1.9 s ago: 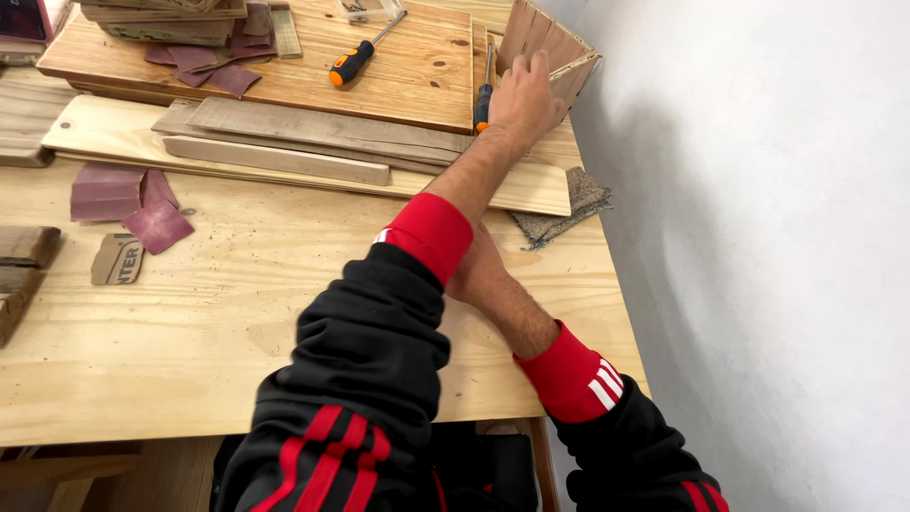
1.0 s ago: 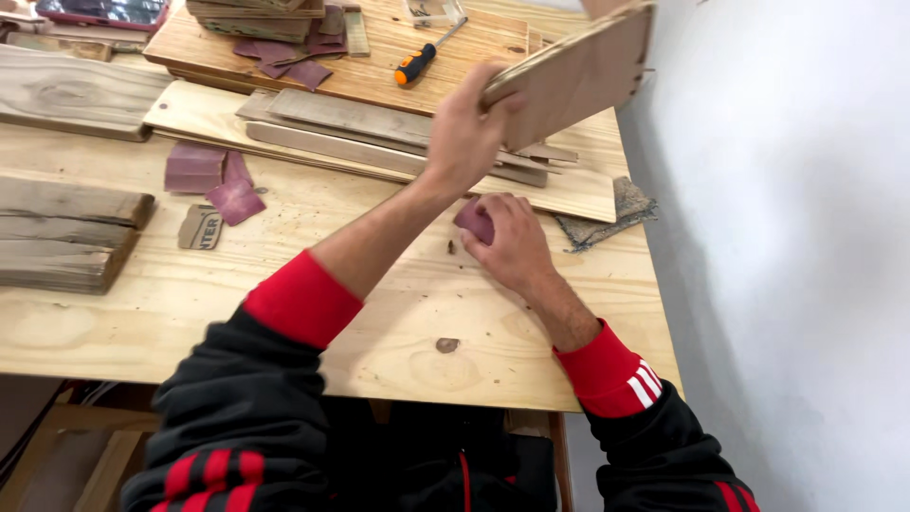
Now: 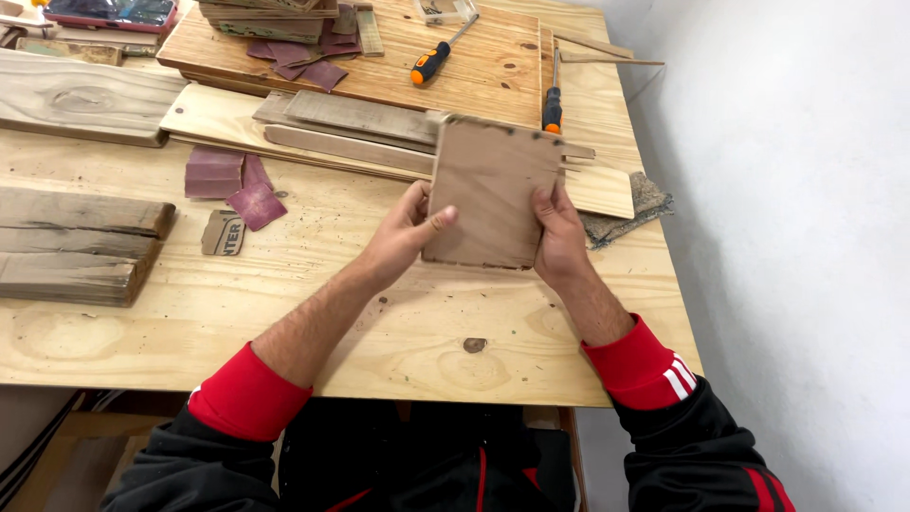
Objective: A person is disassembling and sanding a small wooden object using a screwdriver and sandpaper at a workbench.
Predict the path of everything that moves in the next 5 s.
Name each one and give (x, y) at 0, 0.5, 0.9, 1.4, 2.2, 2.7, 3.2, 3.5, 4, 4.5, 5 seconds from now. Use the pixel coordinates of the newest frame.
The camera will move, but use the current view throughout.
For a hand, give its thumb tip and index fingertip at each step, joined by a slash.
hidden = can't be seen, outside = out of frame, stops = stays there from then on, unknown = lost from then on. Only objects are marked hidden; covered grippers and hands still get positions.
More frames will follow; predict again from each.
L-shaped plywood assembly: (492, 192) (410, 164) (384, 157) (362, 157) (364, 167) (374, 178) (376, 180) (373, 180) (370, 181) (369, 179) (354, 181)
long black and orange screwdriver: (553, 102) (553, 102) (553, 102) (545, 93) (608, 76) (569, 164) (560, 168) (556, 114) (535, 106) (486, 130) (409, 155)
small purple sandpaper piece: (536, 181) (550, 179) (588, 189) stops
left hand: (454, 215)/(448, 203) (415, 173)/(419, 173) (409, 179)/(413, 186) (407, 175)/(403, 183) (411, 189)/(419, 193) (423, 198)/(419, 205) (422, 199)/(421, 207) (420, 200)/(421, 202) (412, 195)/(413, 200) (412, 194)/(411, 192) (402, 188)/(407, 202)
right hand: (545, 185)/(542, 168) (552, 175)/(547, 173) (579, 195)/(596, 187) (540, 117)/(566, 101) (635, 103)/(645, 96) (609, 164)/(608, 157) (602, 165)/(601, 159) (621, 93)/(646, 96) (610, 79)/(624, 62) (466, 120)/(468, 95) (399, 155)/(396, 148)

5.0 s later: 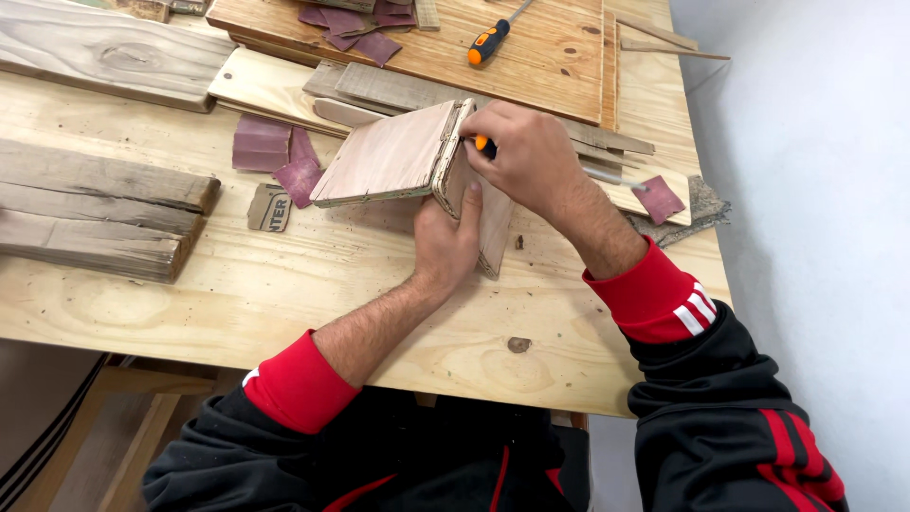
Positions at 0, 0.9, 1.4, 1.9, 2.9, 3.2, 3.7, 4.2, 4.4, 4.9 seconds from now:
long black and orange screwdriver: (488, 146) (594, 130) (495, 141) (498, 139) (569, 92) (574, 65) (511, 111) (637, 70) stops
small black screw: (462, 138) hidden hidden hidden (544, 104) (564, 80) stops
right hand: (467, 143)/(465, 135) (473, 144)/(469, 149) (468, 145)/(466, 139) (469, 138)/(464, 136) (549, 97)/(547, 99) (553, 65)/(555, 57) (481, 113)/(473, 104) (750, 9)/outside (739, 27)/(765, 14) (740, 16)/(764, 2)

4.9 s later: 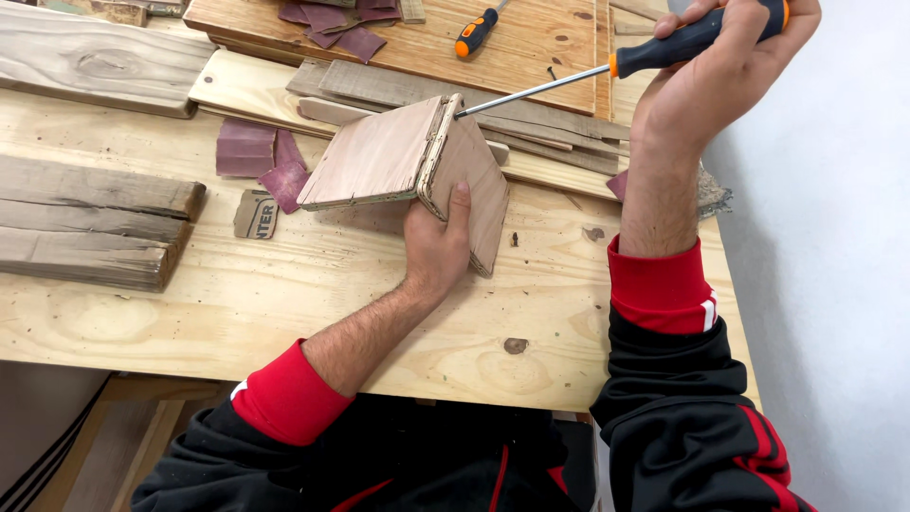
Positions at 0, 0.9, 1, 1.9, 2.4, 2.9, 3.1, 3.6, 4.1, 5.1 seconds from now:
L-shaped plywood assembly: (417, 168) (417, 168) (416, 168) (418, 169) (412, 173) (414, 175) (418, 178) (437, 185) (439, 188) (446, 194)
long black and orange screwdriver: (631, 60) (633, 65) (630, 65) (635, 66) (612, 54) (607, 58) (615, 71) (634, 86) (641, 84) (646, 103)
left hand: (461, 185)/(466, 190) (463, 186)/(466, 190) (462, 187)/(465, 188) (464, 187)/(467, 190) (459, 186)/(462, 189) (454, 188)/(461, 194) (457, 189)/(463, 194) (475, 202)/(478, 207) (476, 206)/(477, 201) (483, 213)/(483, 214)
right hand: outside outside (735, 3)/outside (735, 6)/(748, 2) outside outside (707, 4)/outside (805, 4)/outside outside (848, 4)/(806, 38)

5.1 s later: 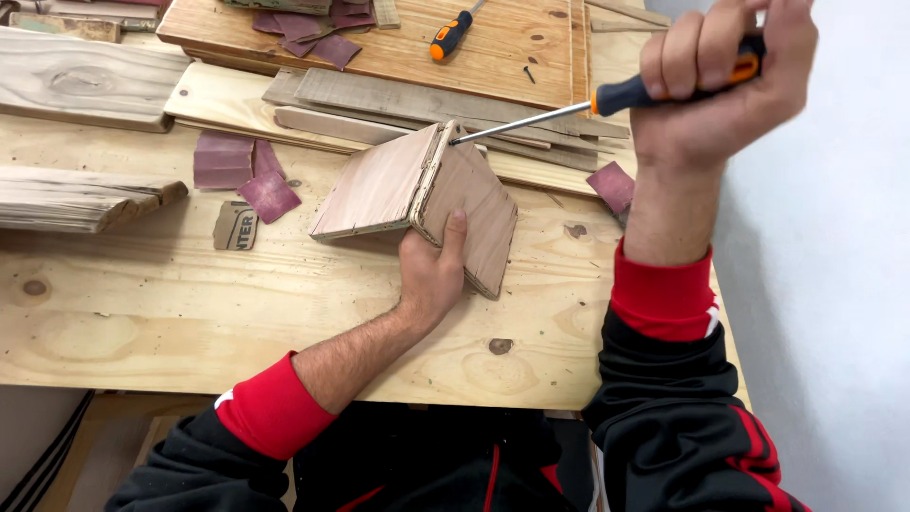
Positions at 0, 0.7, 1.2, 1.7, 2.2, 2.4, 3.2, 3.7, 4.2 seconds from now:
long black and orange screwdriver: (611, 98) (611, 96) (622, 74) (608, 91) (635, 104) (623, 91) (623, 85) (622, 71) (613, 51)
right hand: outside/(761, 27) (812, 1)/(757, 15) outside (796, 3)/(745, 22) outside/(764, 26) (829, 10)/(765, 30) (810, 5)/(754, 26) (756, 13)/(742, 5) outside

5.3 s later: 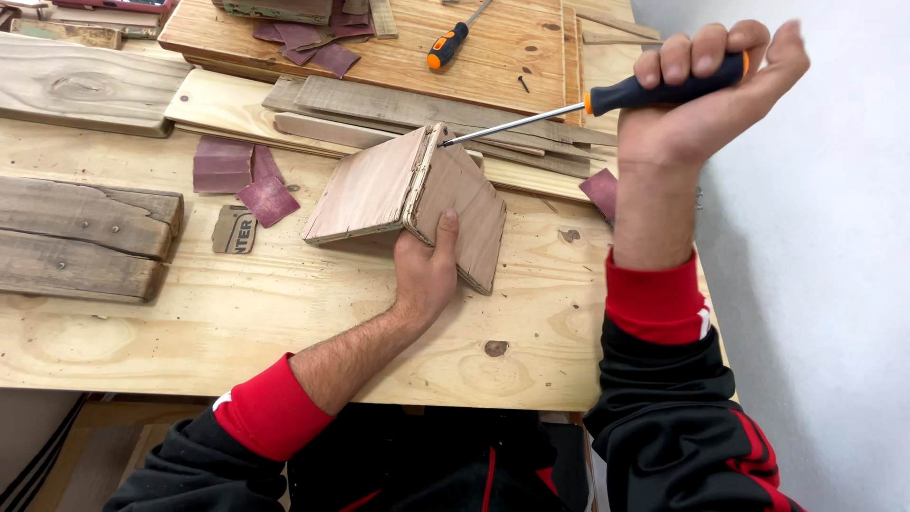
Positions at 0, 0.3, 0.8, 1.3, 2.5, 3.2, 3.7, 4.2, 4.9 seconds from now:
long black and orange screwdriver: (606, 98) (609, 94) (608, 97) (602, 86) (596, 85) (596, 76) (596, 76) (600, 80) (601, 84)
right hand: (784, 48)/(737, 52) (795, 28)/(730, 22) (777, 29)/(715, 46) (747, 15)/(713, 35) (718, 34)/(718, 14) (688, 32)/(726, 3) (697, 30)/outside (720, 35)/(739, 5) (742, 40)/(730, 7)

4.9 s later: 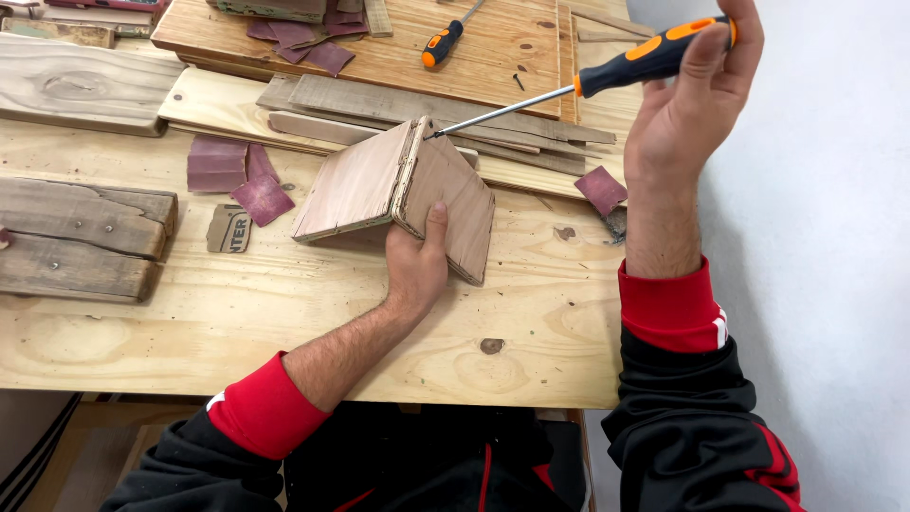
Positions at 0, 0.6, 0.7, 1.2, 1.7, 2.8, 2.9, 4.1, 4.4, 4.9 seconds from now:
long black and orange screwdriver: (596, 80) (600, 68) (601, 69) (602, 66) (601, 65) (607, 66) (604, 64) (608, 58) (609, 55) (667, 108)
right hand: (735, 34)/(724, 2) (713, 44)/outside (744, 22)/outside (712, 23)/outside (719, 28)/outside (728, 25)/outside (736, 27)/outside (720, 17)/outside (714, 12)/outside (735, 49)/outside

